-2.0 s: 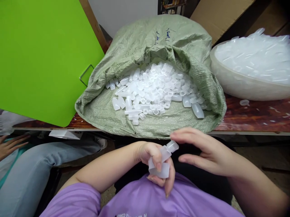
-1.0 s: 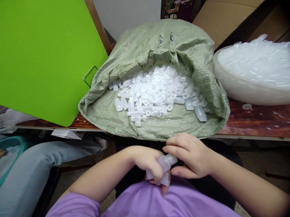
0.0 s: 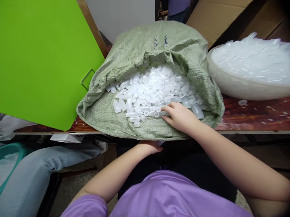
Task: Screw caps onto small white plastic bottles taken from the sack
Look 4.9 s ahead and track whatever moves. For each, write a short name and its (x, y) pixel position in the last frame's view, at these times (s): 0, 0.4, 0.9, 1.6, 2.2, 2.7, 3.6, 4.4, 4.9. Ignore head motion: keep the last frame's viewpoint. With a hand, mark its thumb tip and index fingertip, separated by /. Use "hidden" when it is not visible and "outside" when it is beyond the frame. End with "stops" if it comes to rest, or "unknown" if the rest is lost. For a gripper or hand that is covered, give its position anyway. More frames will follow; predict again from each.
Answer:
small white plastic bottle: (160, 143) (161, 151) (162, 144) (164, 147) (166, 148) (172, 146) (181, 141) (181, 152) (181, 159)
translucent bottle cap: (163, 113) (178, 138) (182, 151) (187, 147) (185, 143) (195, 146) hidden (221, 147) (201, 149)
left hand: (165, 150)/(167, 141) (166, 155)/(168, 153) (167, 142)/(157, 139) (167, 157)/(169, 143) (167, 156)/(176, 149) (172, 159)/(181, 149) (174, 147)/(186, 136) (189, 152)/(186, 151) (183, 149)/(179, 163)
right hand: (164, 115)/(162, 111) (178, 142)/(176, 137) (186, 158)/(180, 155) (189, 155)/(189, 147) (177, 143)/(175, 142) (178, 144)/(182, 145) (192, 143)/(188, 143) (205, 155)/(201, 137) unknown

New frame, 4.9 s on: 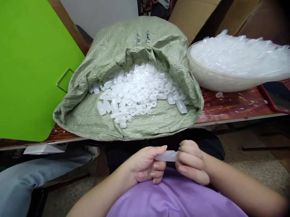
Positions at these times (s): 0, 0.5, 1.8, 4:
small white plastic bottle: (166, 156) (161, 152) (151, 149) hidden
translucent bottle cap: (178, 146) (171, 148) (169, 147) hidden
left hand: (167, 146)/(164, 161) (160, 157)/(168, 152) (153, 157)/(156, 145) (142, 158)/(144, 153)

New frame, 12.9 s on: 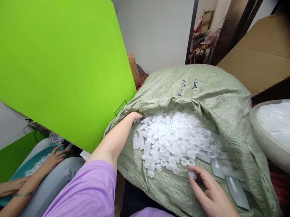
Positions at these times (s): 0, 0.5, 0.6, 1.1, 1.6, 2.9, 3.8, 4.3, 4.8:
bunch of small white plastic bottles: (137, 119) (136, 121) (136, 120) (137, 120) (133, 126) (128, 133) (134, 122) (137, 125) (136, 126)
left hand: (143, 116)/(140, 118) (138, 126)/(136, 119) (140, 124)/(135, 117) (138, 125)/(137, 121) (133, 131)/(133, 127) (130, 139)/(131, 128) (133, 128)/(133, 117) (136, 130)/(136, 122) (134, 130)/(134, 123)

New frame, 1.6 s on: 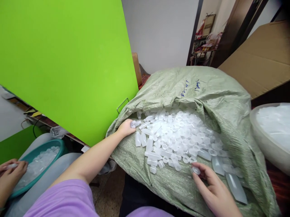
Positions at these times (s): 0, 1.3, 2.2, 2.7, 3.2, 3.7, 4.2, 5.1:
bunch of small white plastic bottles: (135, 124) (131, 130) (137, 120) (140, 122) (138, 123) (151, 156) outside outside
translucent bottle cap: (196, 170) (196, 171) (196, 170) (195, 169) (197, 170) (196, 177) outside outside
left hand: (134, 129)/(134, 124) (132, 136)/(133, 125) (135, 125)/(135, 114) (138, 127)/(138, 120) (136, 128)/(136, 121) (147, 156)/(151, 146) outside outside
right hand: (194, 175)/(193, 166) (193, 175)/(192, 166) (193, 174)/(192, 165) (193, 174)/(191, 166) (194, 173)/(192, 164) (192, 183)/(191, 170) outside outside

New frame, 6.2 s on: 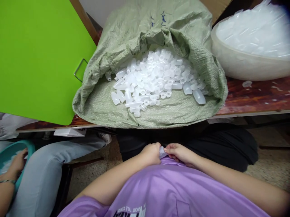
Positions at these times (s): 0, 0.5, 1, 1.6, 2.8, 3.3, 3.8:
bunch of small white plastic bottles: (162, 152) (163, 152) (163, 147) (152, 136) (162, 142) (163, 144) (164, 130)
translucent bottle cap: hidden hidden hidden (167, 103) (173, 143) (173, 143) hidden
left hand: (159, 162)/(161, 151) (159, 161)/(161, 154) (165, 153)/(165, 145) (159, 143)/(153, 131) (166, 155)/(165, 141) (166, 151)/(166, 142) (163, 131)/(167, 128)
right hand: (163, 149)/(167, 153) (184, 130)/(185, 128) (174, 107)/(172, 107) (166, 108)/(162, 101) (174, 149)/(170, 143) (172, 145)/(172, 146) (174, 133)/(172, 133)

